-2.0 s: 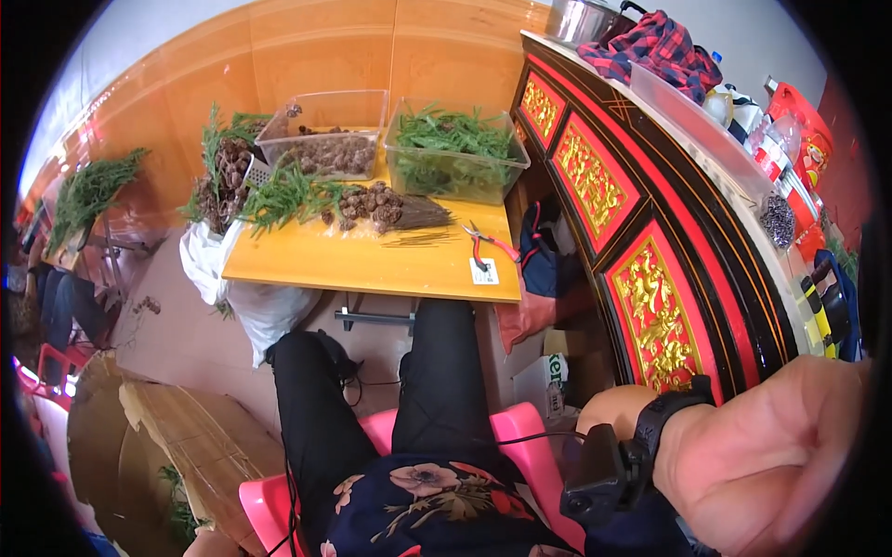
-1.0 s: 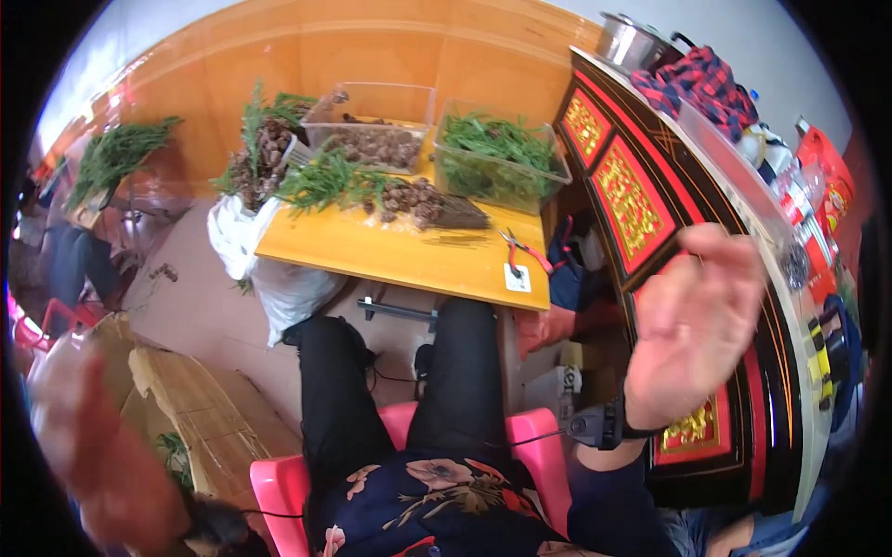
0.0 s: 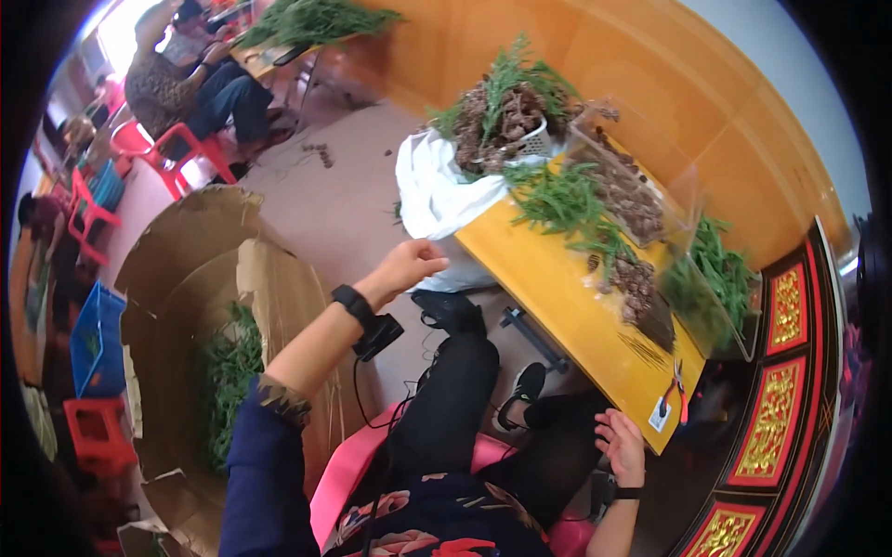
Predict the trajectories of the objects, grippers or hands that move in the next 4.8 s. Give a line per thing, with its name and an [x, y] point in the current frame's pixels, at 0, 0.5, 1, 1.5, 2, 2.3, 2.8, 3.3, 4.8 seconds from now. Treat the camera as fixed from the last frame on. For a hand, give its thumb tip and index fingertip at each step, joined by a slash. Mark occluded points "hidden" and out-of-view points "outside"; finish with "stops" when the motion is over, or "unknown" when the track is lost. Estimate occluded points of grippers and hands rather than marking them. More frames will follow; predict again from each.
left hand: [443, 263]/[439, 263] [454, 181]/[443, 188] [455, 168]/[461, 171] [444, 166]/[448, 165] [442, 160]/[450, 160] [443, 166]/[452, 162] [439, 163]/[444, 159] [452, 156]/[461, 158] [466, 169]/[468, 175]
right hand: [615, 415]/[607, 411] [600, 414]/[588, 418] [592, 419]/[580, 427] [590, 421]/[577, 427] [590, 420]/[577, 428] [588, 424]/[576, 430] stops

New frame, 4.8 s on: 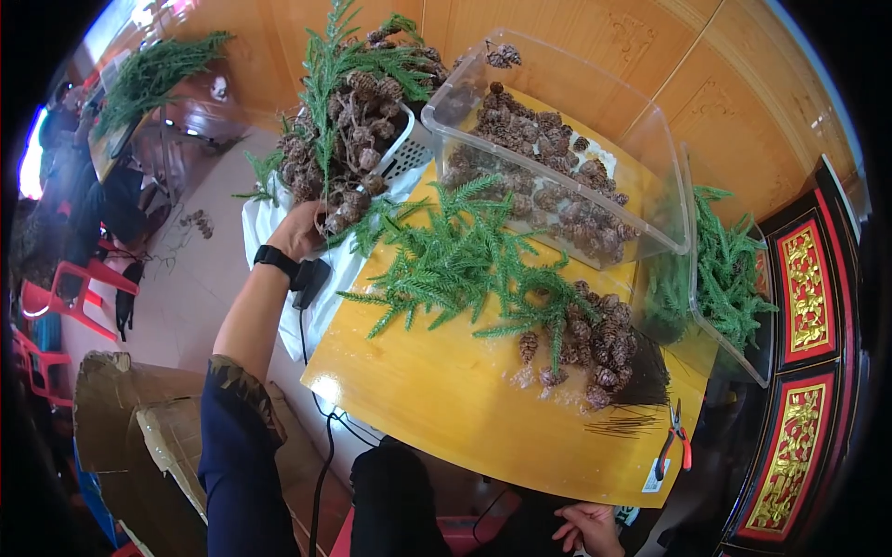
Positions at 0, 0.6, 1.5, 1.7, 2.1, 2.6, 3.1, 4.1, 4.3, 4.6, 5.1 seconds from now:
white plastic basket of pine cones: [351, 142] [343, 127] [184, 185] [182, 227] [208, 287] [255, 331] [263, 338] [265, 366] stops
bunch of long green fir branches: [326, 81] [326, 81] [129, 120] [131, 187] [176, 259] [242, 303] [251, 312] [260, 403] stops
left hand: [331, 205]/[338, 209] [320, 179]/[334, 178] [157, 262]/[169, 251] [178, 293]/[183, 282] [224, 348]/[230, 346] [275, 381]/[276, 384] [298, 390]/[295, 388] [337, 213]/[329, 183] [340, 217]/[341, 190] [337, 231]/[343, 213] [338, 219]/[334, 204]

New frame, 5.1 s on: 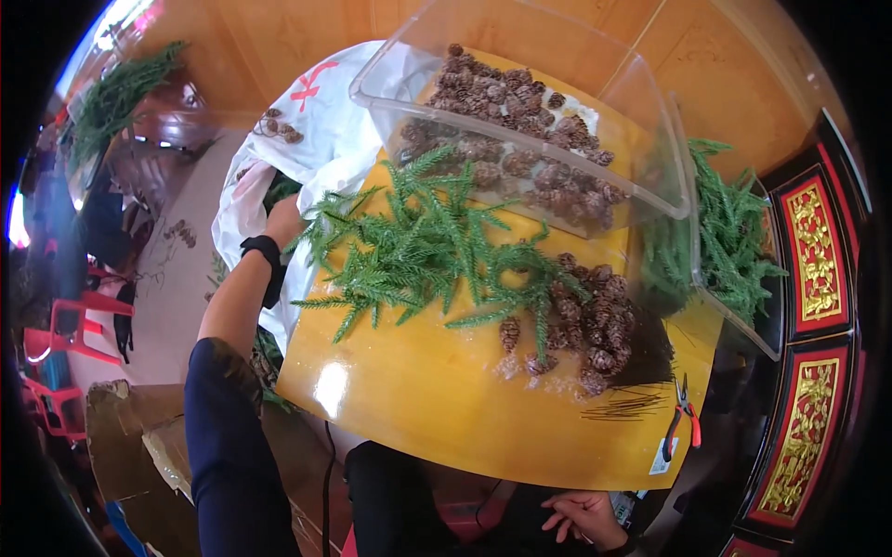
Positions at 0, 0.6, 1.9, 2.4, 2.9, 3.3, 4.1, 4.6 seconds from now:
large handful of short green sprigs: [286, 195] [265, 134] outside [547, 283] [540, 278] [552, 343] [508, 295] [508, 295]
bunch of long green fir branches: [240, 419] [240, 419] [240, 419] [240, 419] [240, 419] [240, 419] [226, 328] [238, 307]
left hand: [306, 213]/[302, 198] [268, 143]/[274, 112] unknown
right hand: [558, 503]/[544, 506] [559, 495]/[545, 498] [552, 496]/[536, 491] [550, 498]/[535, 492] [556, 492]/[542, 487] [559, 489]/[545, 486] [565, 487]/[552, 492] [569, 485]/[557, 492]

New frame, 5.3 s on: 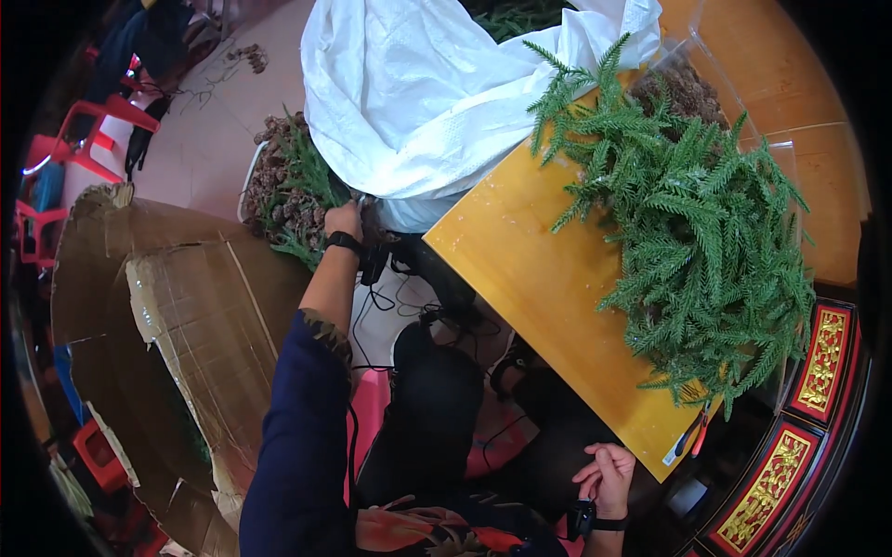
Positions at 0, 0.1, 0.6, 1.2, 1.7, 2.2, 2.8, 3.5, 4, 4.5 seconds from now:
bunch of long green fir branches: [312, 174] [322, 167] [288, 167] [287, 214] [217, 212] [296, 153] [241, 163] [244, 195] [250, 178] [242, 196]
left hand: [356, 203]/[357, 213] [362, 194]/[368, 201] [304, 196]/[310, 197] [314, 246]/[307, 244] [254, 227]/[263, 230] [329, 168]/[325, 166] [264, 181]/[265, 180] [271, 207]/[259, 206] [269, 206]/[259, 203] [261, 212]/[260, 211]

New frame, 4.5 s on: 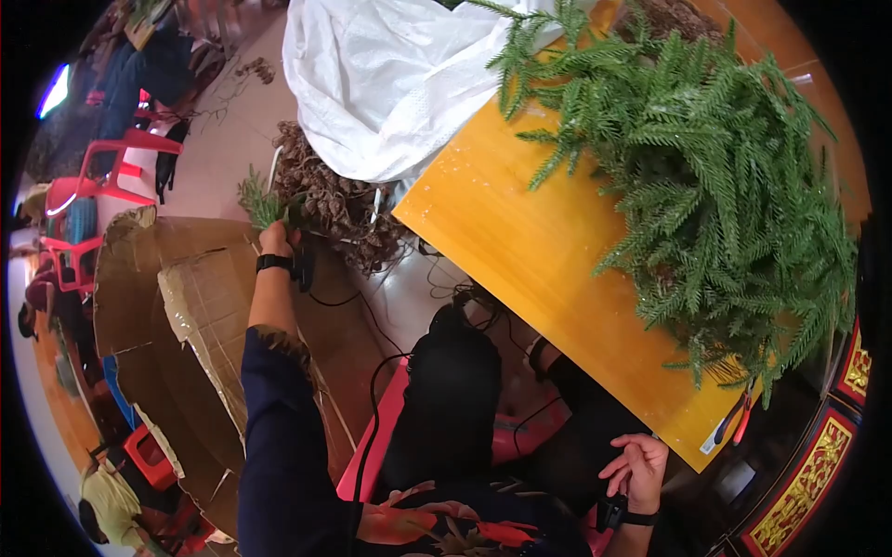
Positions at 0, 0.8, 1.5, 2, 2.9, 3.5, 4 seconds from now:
bunch of long green fir branches: [263, 202] [243, 203] hidden hidden [613, 520] [584, 520] [620, 556]
left hand: [283, 215]/[283, 213] [258, 208]/[261, 210] unknown
right hand: [632, 441]/[616, 446] [627, 440]/[613, 443] [609, 446]/[593, 437] [621, 451]/[605, 440] outside/[617, 556] [600, 538]/[604, 525] outside

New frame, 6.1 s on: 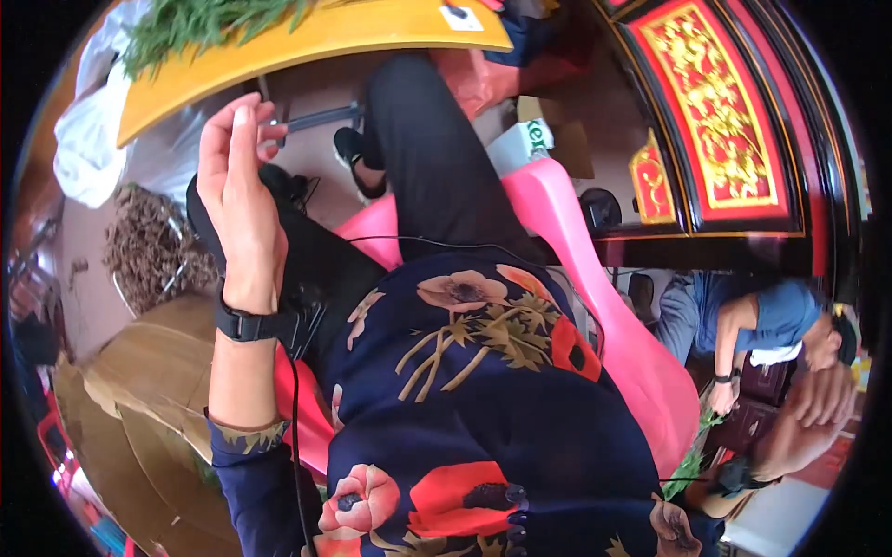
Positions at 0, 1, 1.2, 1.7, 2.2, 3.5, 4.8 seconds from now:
small green fir sprig: hidden [376, 255] [391, 252] [291, 205] hidden hidden hidden
left hand: [242, 110]/[259, 99] [228, 182]/[220, 187] [236, 172]/[227, 176] [236, 180]/[226, 184] [239, 176]/[229, 180] [226, 191]/[221, 199] outside
right hand: [847, 376]/[831, 401] [374, 236]/[366, 233] [379, 255]/[381, 253] [312, 209]/[315, 213] unknown

